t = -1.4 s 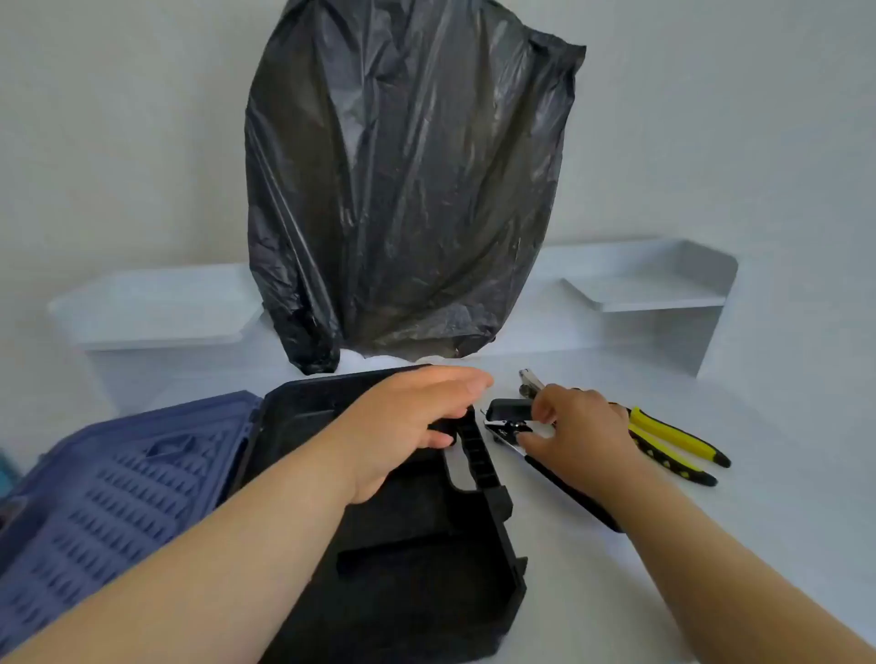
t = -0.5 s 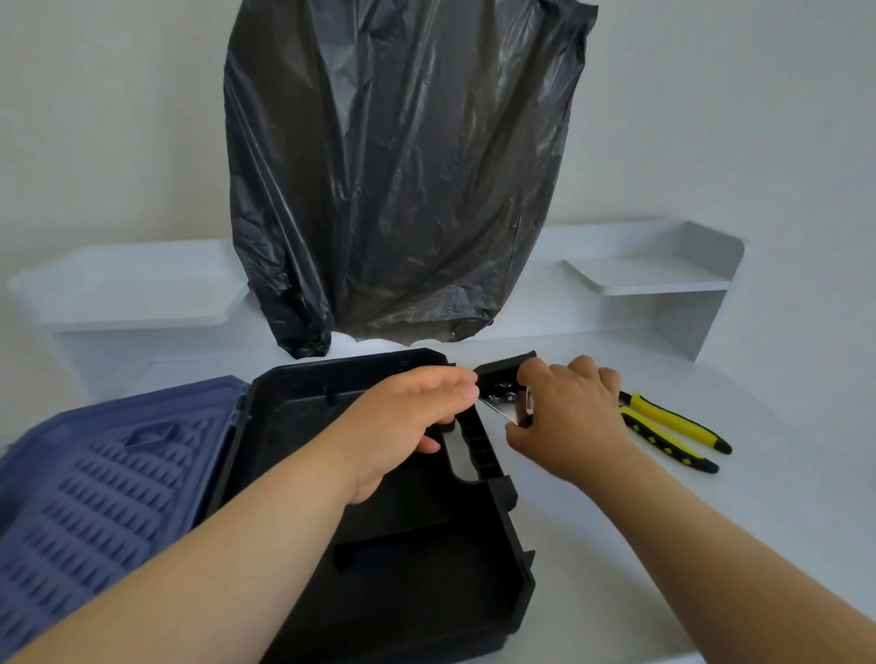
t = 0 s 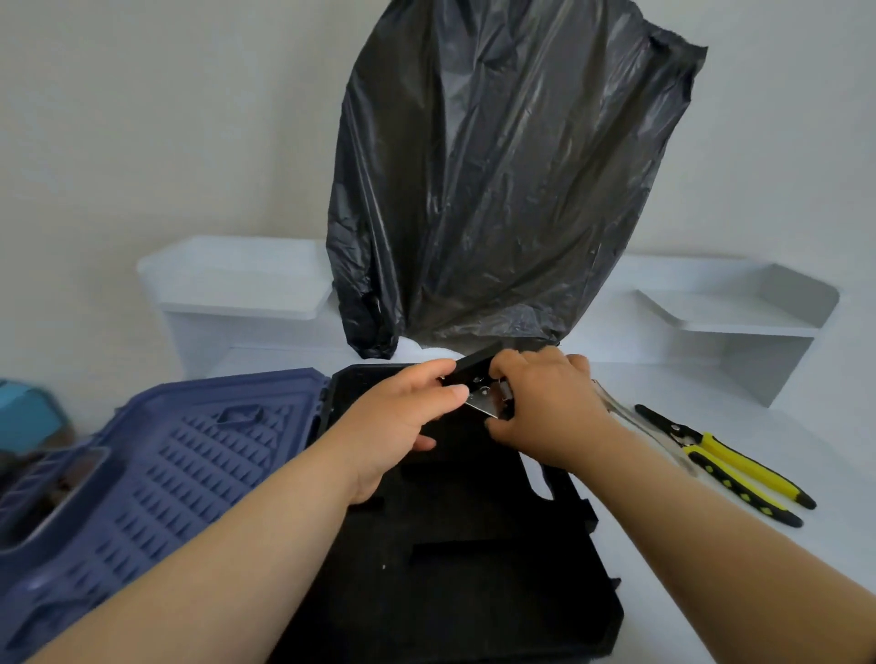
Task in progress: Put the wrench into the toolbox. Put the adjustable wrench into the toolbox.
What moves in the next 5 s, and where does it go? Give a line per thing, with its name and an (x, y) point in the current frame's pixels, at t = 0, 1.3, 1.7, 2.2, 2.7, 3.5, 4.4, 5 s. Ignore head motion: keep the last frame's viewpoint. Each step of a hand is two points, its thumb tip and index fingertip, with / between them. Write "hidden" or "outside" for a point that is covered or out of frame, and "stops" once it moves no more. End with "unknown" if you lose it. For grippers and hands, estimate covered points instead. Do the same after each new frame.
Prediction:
black-handled wrench tool: (490, 378) (400, 416) stops
silver metal wrench tool: (641, 427) (641, 427) (641, 427) (606, 400) (597, 424) (532, 407) (404, 492) (408, 512)
left hand: (464, 383)/(465, 351) (416, 452)/(393, 412) (424, 446)/(401, 374) (518, 456)/(506, 382) (542, 459)/(530, 400) (499, 439)/(483, 367) (411, 509)/(416, 454) (410, 531)/(417, 478)
right hand: (484, 412)/(489, 372) (401, 445)/(386, 409) (465, 372)/(470, 338) (601, 409)/(620, 408) (604, 430)/(610, 426) (556, 411)/(554, 406) (412, 525)/(417, 480) (422, 528)/(392, 490)

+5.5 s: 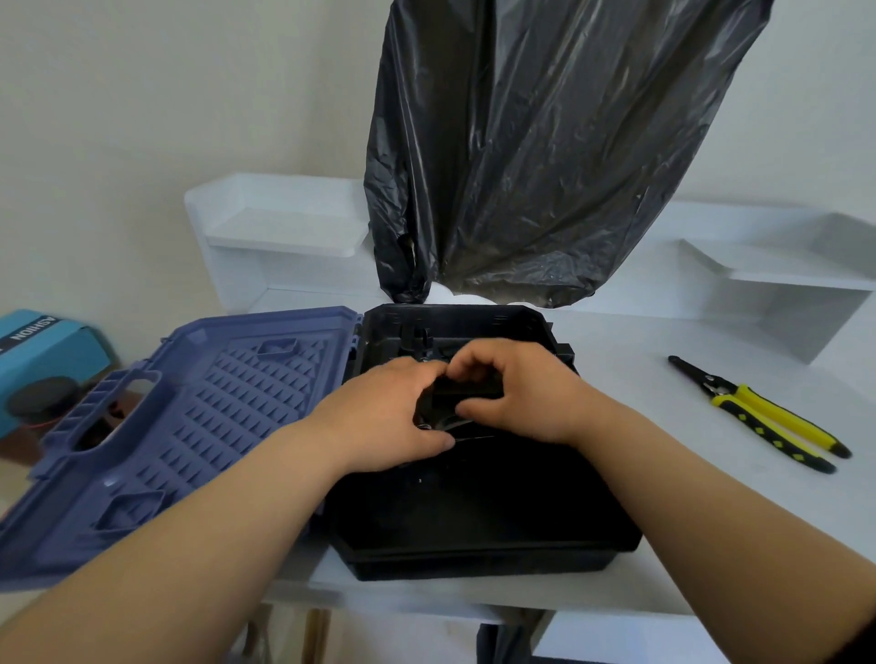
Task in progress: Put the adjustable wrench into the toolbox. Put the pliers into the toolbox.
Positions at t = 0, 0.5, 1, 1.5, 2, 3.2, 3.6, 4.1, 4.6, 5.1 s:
yellow and black pliers: (760, 412) (760, 412) (747, 401) (708, 394) (631, 360) (470, 498) (480, 475) (493, 473) stops
blue and black toolbox with red latches: (335, 441) (335, 441) (335, 441) (335, 441) (335, 441) (335, 441) (335, 441) (335, 441) (335, 441) (344, 419)
left hand: (461, 439)/(467, 367) (578, 408)/(574, 341) (674, 419)/(674, 361) (671, 422)/(672, 368) (580, 369)/(598, 306) (440, 520)/(446, 488) (452, 490)/(455, 458) (344, 383)/(341, 362) (174, 415)/(128, 367) (86, 417)/(84, 433)
right hand: (456, 408)/(444, 377) (644, 374)/(653, 345) (717, 401)/(734, 381) (687, 394)/(716, 357) (594, 384)/(617, 314) (459, 504)/(448, 457) (462, 462)/(447, 436) (417, 426)/(410, 405) (228, 422)/(224, 389) (111, 440)/(116, 404)

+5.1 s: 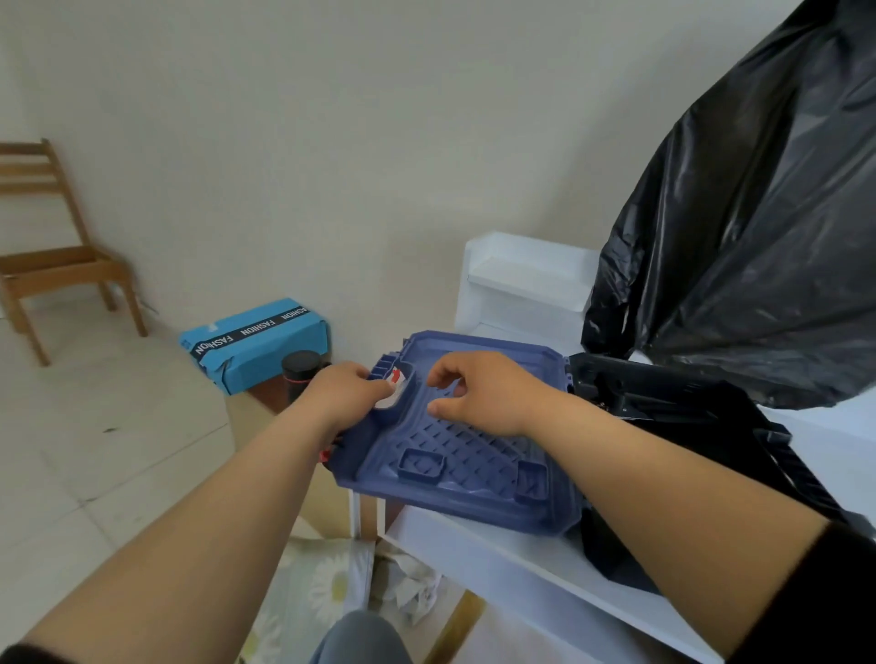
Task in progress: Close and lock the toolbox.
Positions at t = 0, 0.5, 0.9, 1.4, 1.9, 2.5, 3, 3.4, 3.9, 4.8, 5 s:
blue and black toolbox with red latches: (568, 445) (571, 440) (608, 433) (691, 441) (713, 465) (694, 492) (663, 492) (652, 479) (577, 445) (569, 411) (572, 414)
left hand: (396, 382)/(385, 393) (402, 283)/(400, 307) (522, 169)/(536, 210) (727, 177)/(746, 201) (796, 313)/(808, 325) (820, 414)/(819, 410) (818, 421)/(806, 416) (770, 425)/(771, 422) (679, 429)/(678, 418) (554, 442)/(548, 418) (563, 485)/(554, 418)
right hand: (424, 402)/(423, 378) (419, 292)/(426, 303) (559, 183)/(541, 223) (743, 177)/(708, 211) (849, 316)/(840, 338) (822, 445)/(870, 490) (841, 497)/(783, 460) (813, 500)/(771, 462) (733, 501)/(704, 472) (600, 481)/(602, 476) (601, 489)/(624, 493)

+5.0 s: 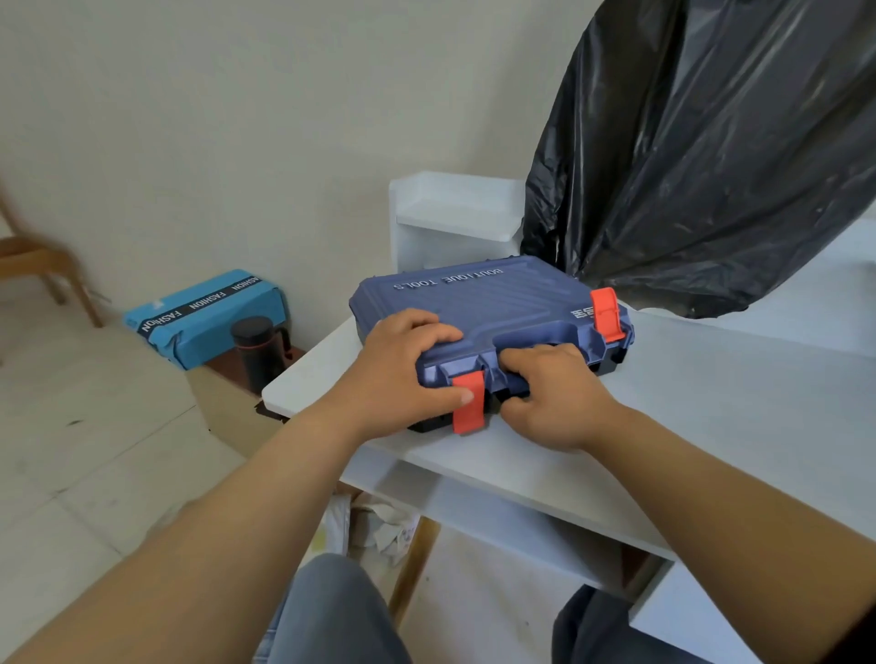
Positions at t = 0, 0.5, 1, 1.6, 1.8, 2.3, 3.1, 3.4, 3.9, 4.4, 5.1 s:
blue and black toolbox with red latches: (490, 335) (490, 333) (490, 333) (510, 329) (519, 324) (513, 327) (517, 331) (518, 332) (506, 333) stops
left hand: (471, 394)/(464, 335) (466, 422)/(462, 328) (462, 423)/(459, 333) (451, 410)/(454, 329) (441, 389)/(454, 313) (556, 389)/(562, 335) (622, 407)/(598, 310) (631, 397)/(598, 312) (598, 388)/(583, 306) (599, 390)/(581, 307) (584, 381)/(579, 306)
right hand: (510, 396)/(527, 394) (468, 424)/(501, 384) (466, 423)/(509, 390) (467, 411)/(499, 378) (491, 392)/(506, 362) (605, 356)/(616, 327) (640, 387)/(621, 352) (627, 412)/(606, 359) (611, 404)/(620, 327) (608, 399)/(619, 326) (602, 403)/(623, 326)

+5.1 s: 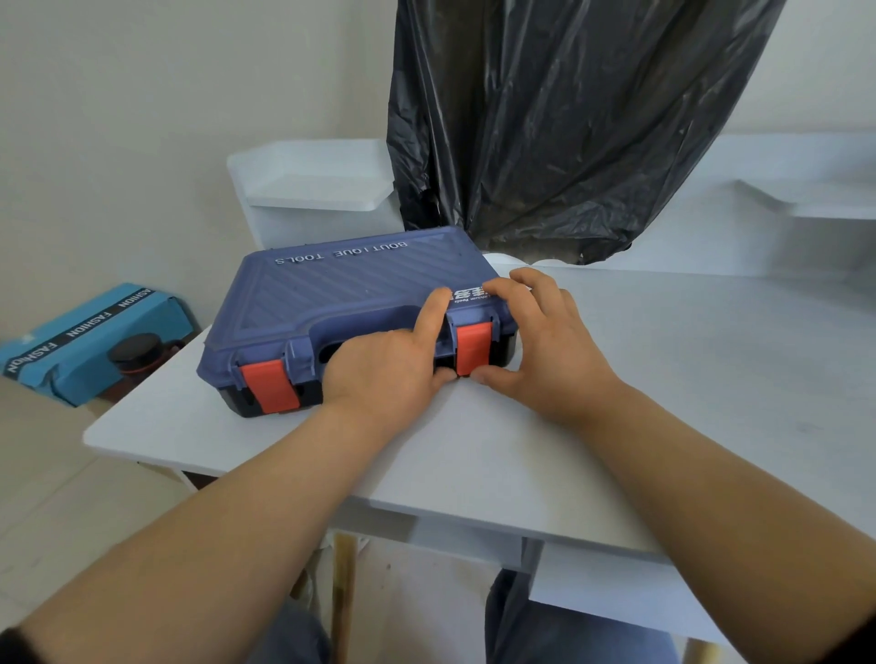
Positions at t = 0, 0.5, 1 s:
blue and black toolbox with red latches: (356, 315) (412, 307) (477, 294)
left hand: (453, 354)/(433, 272) (512, 364)/(500, 274) (532, 399)/(526, 313)
right hand: (473, 375)/(485, 287) (507, 371)/(507, 288) (551, 287)/(550, 299)

